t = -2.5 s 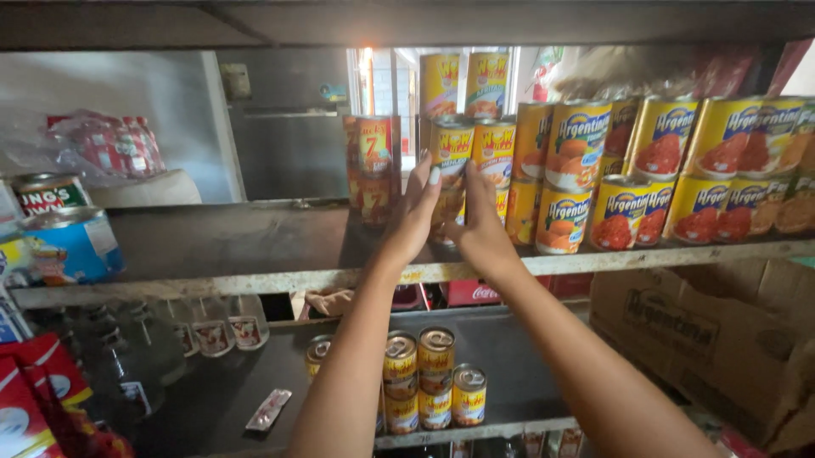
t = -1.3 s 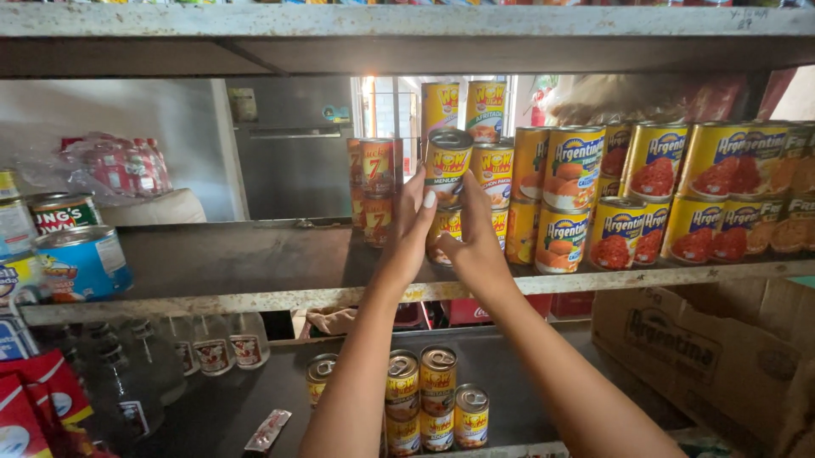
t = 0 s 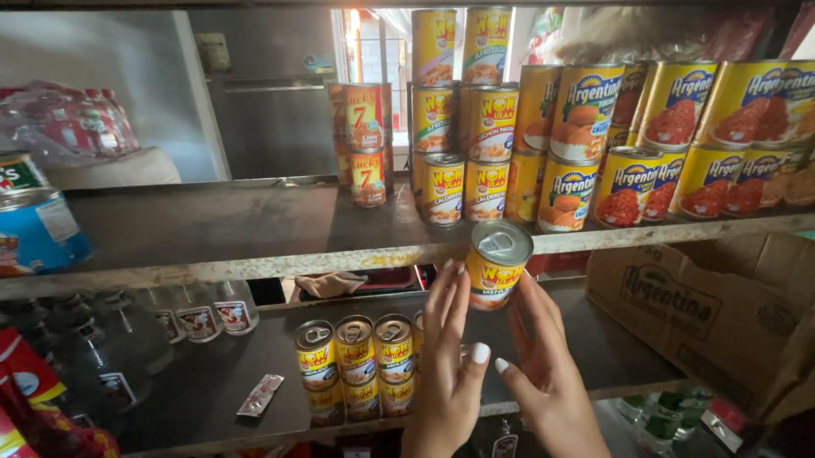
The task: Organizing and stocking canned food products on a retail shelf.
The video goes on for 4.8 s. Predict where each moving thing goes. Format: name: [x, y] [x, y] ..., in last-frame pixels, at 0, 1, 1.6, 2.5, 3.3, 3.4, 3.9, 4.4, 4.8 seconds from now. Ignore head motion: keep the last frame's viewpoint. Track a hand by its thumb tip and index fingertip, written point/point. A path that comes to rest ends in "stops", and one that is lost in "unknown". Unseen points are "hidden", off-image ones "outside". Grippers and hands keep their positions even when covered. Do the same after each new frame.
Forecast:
yellow Wow Ulam menudo can: [495, 265] [484, 324] [472, 330] [466, 333] [471, 337] stops
left hand: [485, 342]/[459, 272] [495, 383]/[468, 336] [495, 393]/[461, 345] [492, 423]/[464, 376] [475, 402]/[453, 346] [474, 384]/[449, 319] [491, 179]/[482, 129] [492, 119]/[461, 103] [504, 127]/[473, 116]
right hand: [503, 372]/[524, 277] [494, 388]/[508, 323] [479, 394]/[493, 328] [480, 404]/[485, 332] [513, 378]/[519, 319] [535, 348]/[539, 294] [540, 223]/[536, 153] [493, 166]/[516, 105] [496, 164]/[526, 102]

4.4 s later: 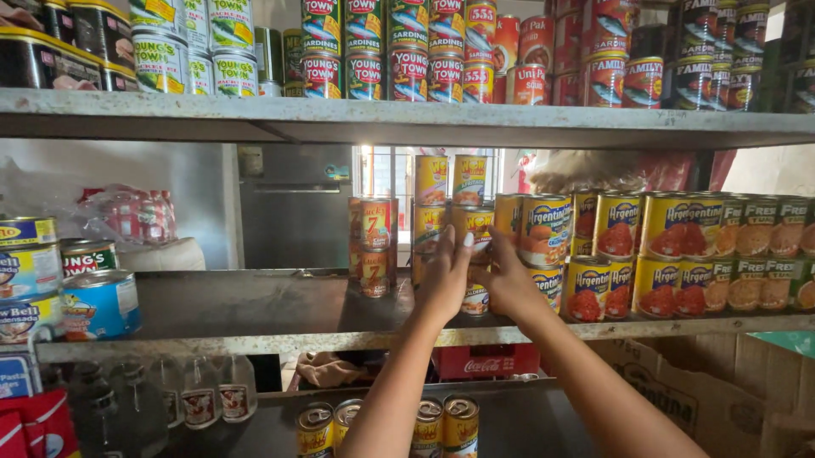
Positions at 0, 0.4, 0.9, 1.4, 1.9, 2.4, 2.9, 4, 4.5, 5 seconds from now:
yellow Wow Ulam lechon paksiw can: [474, 226] [474, 229] [476, 236] [473, 235] [482, 268] [516, 345] [517, 394] [495, 453] [489, 457] outside
left hand: [467, 239]/[447, 224] [476, 244]/[456, 233] [470, 273]/[453, 242] [469, 275]/[452, 238] [469, 335]/[452, 277] [504, 420]/[483, 350] [514, 453]/[493, 400] outside/[480, 456] outside outside
right hand: [470, 271]/[487, 228] [473, 270]/[494, 226] [475, 286]/[500, 238] [469, 293]/[491, 233] [491, 350]/[508, 271] [510, 428]/[547, 351] outside/[545, 394] outside/[516, 452] outside/[513, 457] outside

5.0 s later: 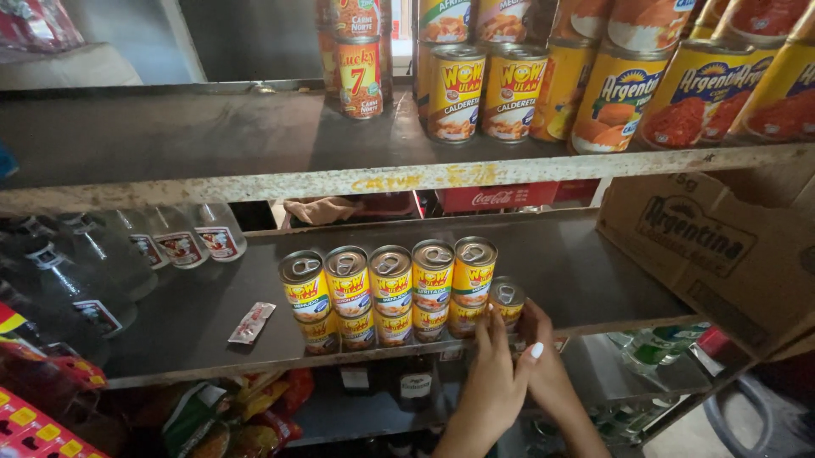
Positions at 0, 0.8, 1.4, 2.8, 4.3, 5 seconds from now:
yellow Wow Ulam caldereta can: [455, 93] [455, 93] [455, 93] [463, 93] [563, 152] [547, 235]
left hand: [535, 348]/[494, 310] [533, 344]/[495, 302] [500, 166]/[479, 92] [454, 110]/[431, 74] [544, 207]/[525, 107] [541, 268]/[512, 228]
right hand: [506, 341]/[529, 300] [526, 340]/[528, 298] [551, 193]/[555, 113] [501, 126]/[487, 75] [572, 226]/[637, 124] [543, 285]/[589, 211]

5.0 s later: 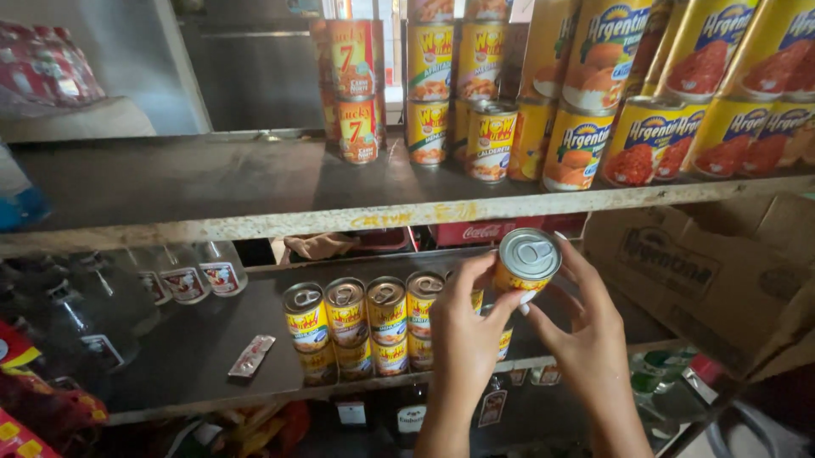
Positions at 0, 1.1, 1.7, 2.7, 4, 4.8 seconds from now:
yellow Wow Ulam caldereta can: [525, 263] [509, 285] [502, 287] [504, 287] [504, 296] [504, 296]
yellow Wow Ulam caldereta can: [490, 142] [490, 142] [490, 142] [490, 142] [496, 136] [503, 131]
left hand: [521, 293]/[493, 258] [487, 326]/[491, 287] [491, 329]/[486, 289] [494, 325]/[487, 281] [489, 162]/[487, 105] [503, 155]/[466, 102]
right hand: [525, 309]/[560, 242] [509, 312]/[517, 279] [504, 314]/[514, 280] [503, 312]/[518, 278] [511, 167]/[523, 109] [503, 171]/[527, 106]

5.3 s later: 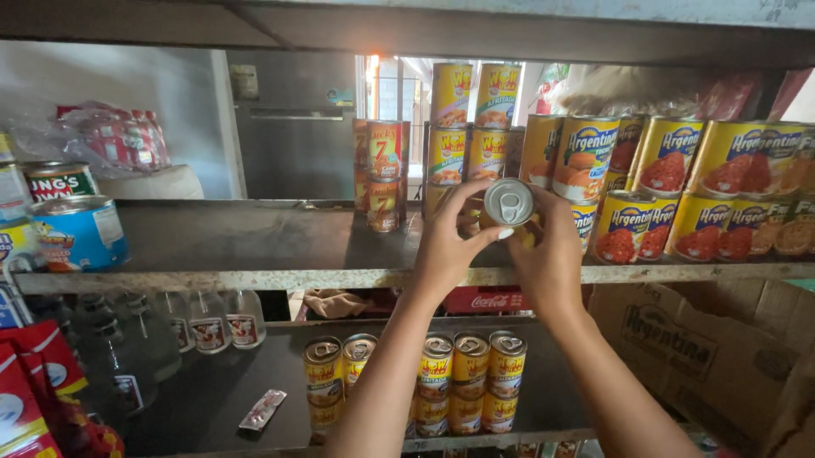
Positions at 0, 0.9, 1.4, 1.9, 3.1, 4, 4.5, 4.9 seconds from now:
yellow Wow Ulam caldereta can: [507, 207] [560, 305] [552, 351] [543, 373] [526, 381] [531, 400] stops
left hand: [505, 233]/[491, 184] [543, 336]/[531, 290] [545, 377]/[534, 340] [543, 396]/[526, 370] [563, 423]/[524, 393] [495, 223]/[495, 196] [418, 101]/[443, 102] [414, 100]/[445, 103]
right hand: [510, 231]/[532, 189] [557, 335]/[589, 286] [559, 379]/[576, 338] [548, 392]/[562, 361] [528, 398]/[545, 375] [530, 272]/[530, 236] [484, 104]/[461, 111] [469, 93]/[432, 116]

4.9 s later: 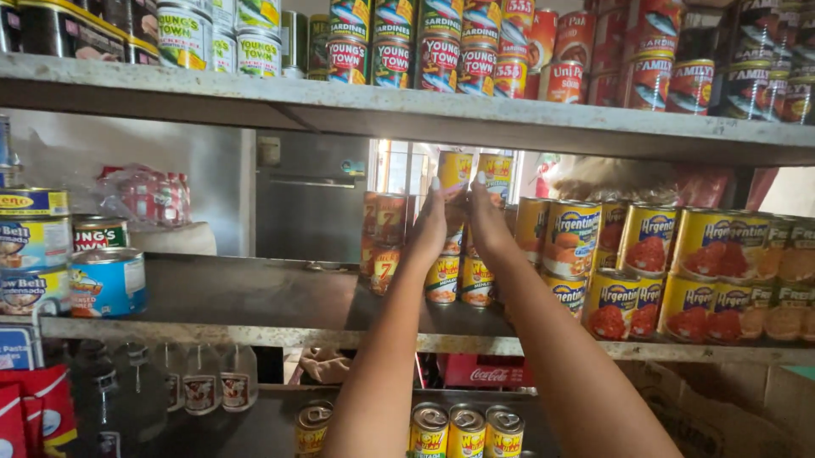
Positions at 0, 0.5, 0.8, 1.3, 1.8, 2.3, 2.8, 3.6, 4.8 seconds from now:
yellow Wow Ulam can with purple band: [455, 177] [467, 172] [470, 164] [477, 176] [487, 234] [537, 326] [560, 372] [552, 423] [519, 420]
left hand: [434, 184]/[461, 187] [449, 186]/[449, 179] [456, 190]/[452, 175] [460, 217]/[455, 179] [457, 288]/[464, 239] [499, 388]/[506, 328] [534, 439]/[530, 376] outside/[531, 425] [461, 417]/[478, 387]
right hand: [482, 182]/[449, 197] [493, 180]/[467, 179] [495, 180]/[472, 187] [501, 207]/[481, 188] [544, 282]/[514, 246] [606, 396]/[559, 347] [586, 435]/[590, 395] outside/[574, 433] [566, 449]/[577, 419]

